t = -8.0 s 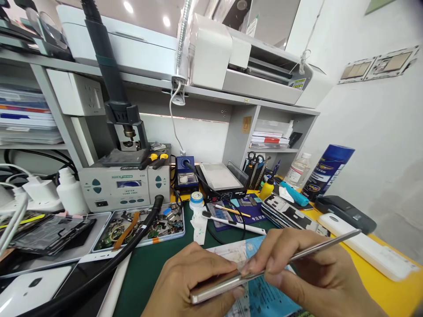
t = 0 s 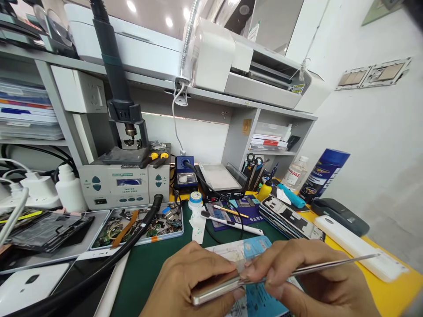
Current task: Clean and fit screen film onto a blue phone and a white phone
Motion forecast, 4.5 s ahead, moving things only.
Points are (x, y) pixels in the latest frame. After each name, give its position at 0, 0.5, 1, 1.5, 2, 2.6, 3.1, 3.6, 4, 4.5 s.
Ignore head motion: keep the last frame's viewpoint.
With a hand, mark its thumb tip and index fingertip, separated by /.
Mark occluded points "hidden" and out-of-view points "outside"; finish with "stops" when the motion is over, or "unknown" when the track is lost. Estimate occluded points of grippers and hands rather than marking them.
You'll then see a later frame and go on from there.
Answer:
gold smartphone: (229, 284) (230, 283) (229, 284) (229, 285) (229, 284) (229, 285) (229, 282) (240, 284) (247, 294) (260, 311)
thin metal tool: (311, 268) (313, 265) (312, 266) (312, 270) (311, 268) (312, 271) (315, 258) (295, 196) (275, 195) (271, 195)
left hand: (238, 291)/(245, 274) (238, 290)/(243, 273) (238, 289)/(243, 275) (238, 291)/(244, 274) (240, 292)/(245, 277) (239, 292)/(245, 275) (240, 290)/(245, 277) (239, 295)/(242, 277) (248, 312)/(244, 283) outside/(262, 309)
right hand: (266, 279)/(270, 284) (271, 276)/(276, 280) (269, 275)/(274, 282) (267, 281)/(271, 291) (270, 276)/(273, 284) (267, 279)/(271, 290) (278, 273)/(284, 279) (279, 190)/(274, 190) (266, 187)/(260, 183) (262, 190)/(256, 185)

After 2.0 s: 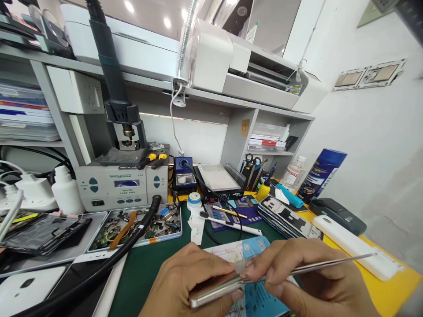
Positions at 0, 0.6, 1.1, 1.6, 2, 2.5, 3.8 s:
gold smartphone: (227, 285) (227, 286) (227, 283) (239, 285) (245, 294) (258, 311) (257, 310)
thin metal tool: (308, 268) (309, 270) (312, 258) (293, 196) (273, 195) (269, 195) (269, 199)
left hand: (238, 292)/(244, 278) (238, 293)/(243, 275) (238, 291)/(243, 277) (237, 296)/(240, 278) (246, 313)/(242, 284) outside/(261, 309) outside/(251, 316)
right hand: (267, 277)/(271, 285) (265, 280)/(269, 291) (276, 273)/(282, 279) (277, 190)/(272, 191) (264, 187)/(258, 183) (261, 190)/(254, 185) (256, 193)/(252, 189)

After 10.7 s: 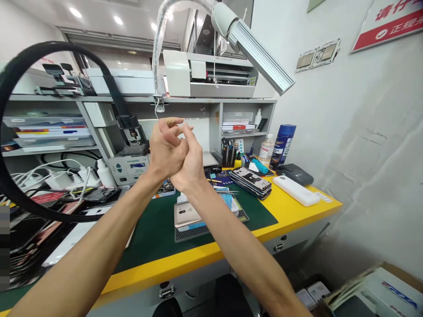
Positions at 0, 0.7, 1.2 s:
gold smartphone: (193, 213) (193, 213) (199, 204)
thin metal tool: (225, 192) (225, 192) (211, 181)
left hand: (185, 138)/(192, 129) (168, 186)/(171, 196) (178, 226)/(187, 207)
right hand: (185, 125)/(156, 126) (205, 174)/(203, 167) (205, 180)/(207, 189)

